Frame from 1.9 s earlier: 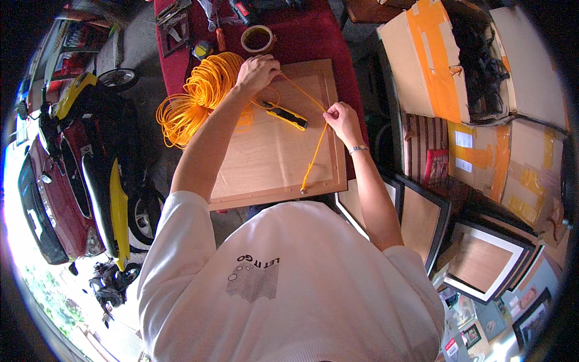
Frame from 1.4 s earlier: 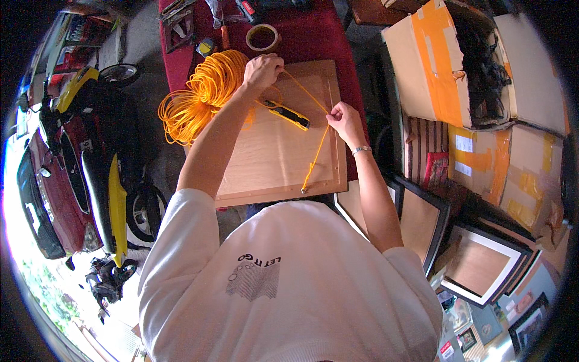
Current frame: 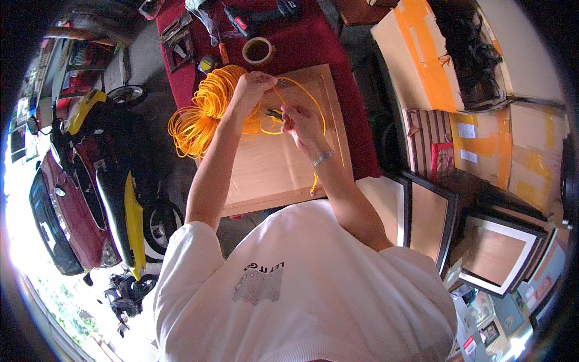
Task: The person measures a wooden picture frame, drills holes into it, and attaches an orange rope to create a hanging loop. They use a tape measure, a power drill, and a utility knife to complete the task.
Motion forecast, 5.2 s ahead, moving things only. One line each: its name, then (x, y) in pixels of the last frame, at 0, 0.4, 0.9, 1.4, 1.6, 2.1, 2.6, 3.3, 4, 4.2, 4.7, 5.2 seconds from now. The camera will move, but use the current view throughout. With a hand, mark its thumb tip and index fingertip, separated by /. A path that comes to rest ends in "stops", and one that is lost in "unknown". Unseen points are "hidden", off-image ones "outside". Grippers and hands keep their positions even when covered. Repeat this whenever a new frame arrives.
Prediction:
coiled bundle of orange rope: (210, 109) (210, 109) (210, 109) (210, 109) (210, 109) (210, 109) (210, 109) (210, 109) (214, 112) (215, 110) (176, 24) (194, 18)
short length of orange rope: (320, 109) (307, 144) (288, 167) (272, 171) (269, 171) (273, 175) (257, 180) (328, 198) stops
yellow and black utility knife: (275, 115) (275, 115) (275, 115) (297, 108) (312, 138) (285, 140) (260, 95) (315, 48) (305, 42) stops
left hand: (275, 81)/(274, 81) (292, 147)/(306, 130) (279, 157)/(288, 174) (253, 152)/(257, 155) (254, 152)/(255, 152) (269, 152)/(268, 153) (251, 127)/(251, 145) (174, 106)/(179, 107) (240, 191)/(245, 191) (255, 200)/(260, 198) (282, 202)/(285, 202) (294, 194)/(291, 196)
right hand: (285, 106)/(285, 111) (288, 146)/(290, 144) (288, 159)/(285, 156) (298, 117)/(304, 104) (311, 148)/(314, 128) (295, 148)/(296, 127) (262, 104)/(279, 80) (315, 52)/(318, 37) (228, 135)/(206, 110) (218, 116)/(205, 110) (184, 21)/(150, 3) (268, 92)/(278, 69)

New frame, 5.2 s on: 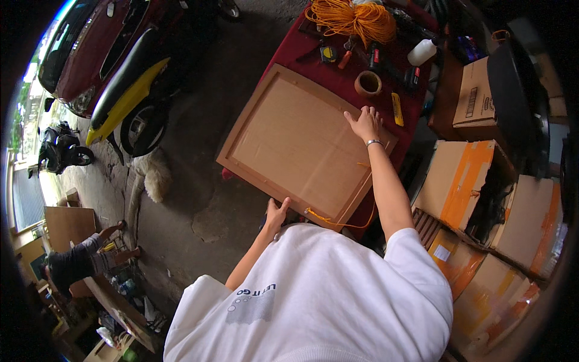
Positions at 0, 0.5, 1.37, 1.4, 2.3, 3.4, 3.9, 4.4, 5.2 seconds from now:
wooden picture frame: (304, 147) (288, 131) (311, 166) (311, 165) (302, 146) stops
short length of orange rope: (365, 225) (365, 225) (365, 225) (365, 225) (337, 67) (291, 149) (275, 150) (277, 153) (268, 152)
left hand: (289, 198)/(281, 197) (253, 181)/(251, 170) (330, 126)/(333, 105) (331, 126)/(334, 106) (246, 199)/(243, 197) (263, 186)/(256, 177) (263, 183)/(260, 179) (263, 183)/(259, 179) (259, 188)/(259, 183)
right hand: (346, 114)/(364, 107) (367, 112)/(376, 126) (277, 214)/(277, 211) (276, 213)/(276, 210) (376, 46)/(388, 52) (282, 166)/(278, 164) (279, 160)/(274, 158) (274, 168)/(271, 165) (307, 137)/(307, 137)

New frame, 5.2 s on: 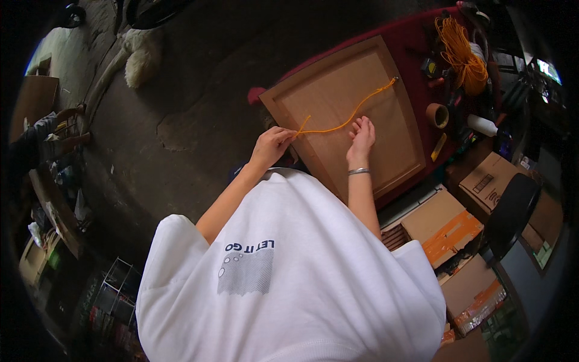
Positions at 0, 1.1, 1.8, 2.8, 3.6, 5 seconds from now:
short length of orange rope: (346, 122) (333, 76) (343, 84) (351, 117) (346, 117) (344, 106)
left hand: (292, 139)/(294, 134) (297, 129)/(293, 128) (300, 125)/(293, 124) (297, 132)/(292, 128) (300, 119)/(298, 120) (305, 132)/(301, 126)
right hand: (366, 118)/(361, 116) (351, 82)/(344, 78) (325, 92)/(327, 85) (303, 128)/(304, 128) (304, 130)/(305, 128) (308, 120)/(309, 120)

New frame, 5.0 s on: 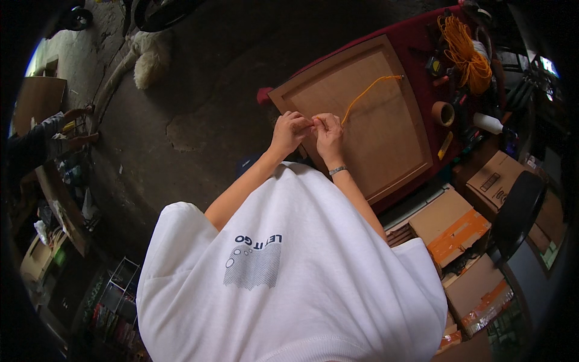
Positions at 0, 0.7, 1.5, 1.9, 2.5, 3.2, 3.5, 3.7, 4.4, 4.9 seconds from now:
short length of orange rope: (351, 105) (356, 107) (355, 102) (359, 107) (361, 107) (358, 110) (359, 110) (360, 108) (358, 108) (362, 110)
left hand: (312, 131)/(309, 124) (311, 121)/(311, 118) (315, 123)/(312, 122) (316, 123)/(312, 122) (310, 111)/(313, 112) (305, 133)/(304, 132) (308, 129)/(306, 128) (316, 125)/(311, 118) (335, 103)/(329, 105) (317, 121)/(321, 117)
right hand: (316, 118)/(316, 119) (311, 134)/(313, 133) (318, 122)/(320, 121) (317, 120)/(316, 118) (320, 119)/(320, 117) (320, 118)/(320, 119) (319, 118)/(321, 117) (320, 116)/(322, 114) (324, 132)/(324, 129) (326, 121)/(326, 120)

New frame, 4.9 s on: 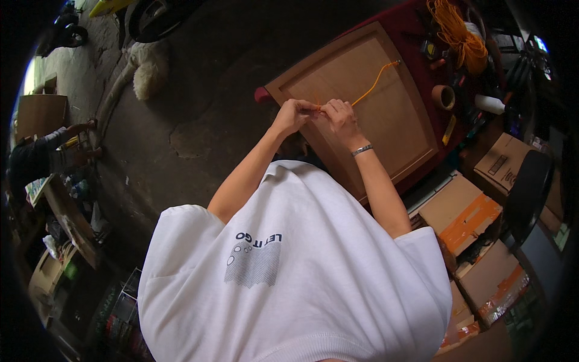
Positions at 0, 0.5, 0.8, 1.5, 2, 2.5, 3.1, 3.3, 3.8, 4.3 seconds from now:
short length of orange rope: (360, 99) (361, 93) (358, 93) (359, 99) (358, 99) (360, 92) (357, 78) (351, 78) (347, 79) (341, 83)
yellow and black utility knife: (449, 129) (449, 129) (449, 129) (449, 129) (449, 129) (449, 129) (447, 124) (458, 135) (341, 148) (301, 139)
left hand: (316, 114)/(319, 110) (318, 115)/(317, 113) (318, 110)/(315, 111) (318, 106)/(317, 111) (313, 111)/(311, 117) (322, 103)/(320, 109) (301, 100)/(298, 100) (288, 103)/(288, 102) (292, 98)/(288, 108) (293, 103)/(289, 106)
right hand: (324, 113)/(324, 111) (327, 112)/(327, 112) (321, 103)/(327, 107) (324, 109)/(324, 109) (322, 108)/(323, 109) (335, 106)/(337, 105) (440, 125)/(450, 130) (452, 132)/(453, 134) (345, 150)/(338, 151) (297, 148)/(305, 146)

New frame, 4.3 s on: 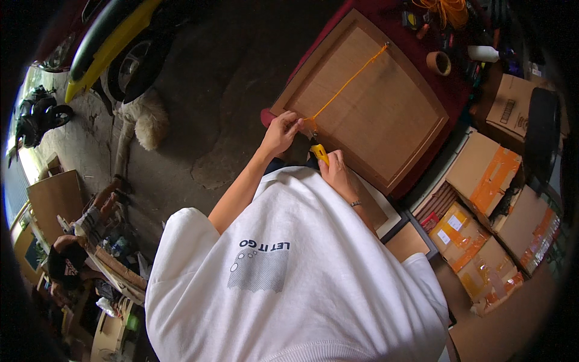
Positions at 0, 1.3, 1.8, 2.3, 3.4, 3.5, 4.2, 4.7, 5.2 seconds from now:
wooden picture frame: (360, 102) (360, 102) (360, 102) (360, 102) (360, 102) (378, 102) (368, 103) (375, 95) (380, 93)
short length of orange rope: (340, 91) (365, 91) (343, 90) (351, 91) (339, 67) (326, 65) (326, 74) (321, 67) (323, 68)
yellow and black utility knife: (320, 153) (335, 130) (322, 137) (355, 142) (426, 51) (427, 43) (429, 50) stops
black and red cordless drill: (461, 56) (461, 56) (461, 56) (461, 56) (461, 56) (461, 56) (461, 56) (455, 55) (477, 58)
left hand: (301, 122)/(299, 125) (323, 116)/(325, 112) (305, 121)/(305, 119) (290, 118)/(293, 124) (334, 81)/(326, 69) (321, 67)/(306, 47) (321, 81)/(310, 58) (310, 74)/(300, 60) (313, 73)/(308, 54)
right hand: (319, 160)/(326, 155) (329, 128)/(333, 135) (314, 141)/(323, 145) (346, 143)/(347, 148) (417, 48)/(430, 53) (419, 44)/(434, 45) (392, 110)/(398, 110) (455, 65)/(456, 49) (476, 69)/(478, 56)

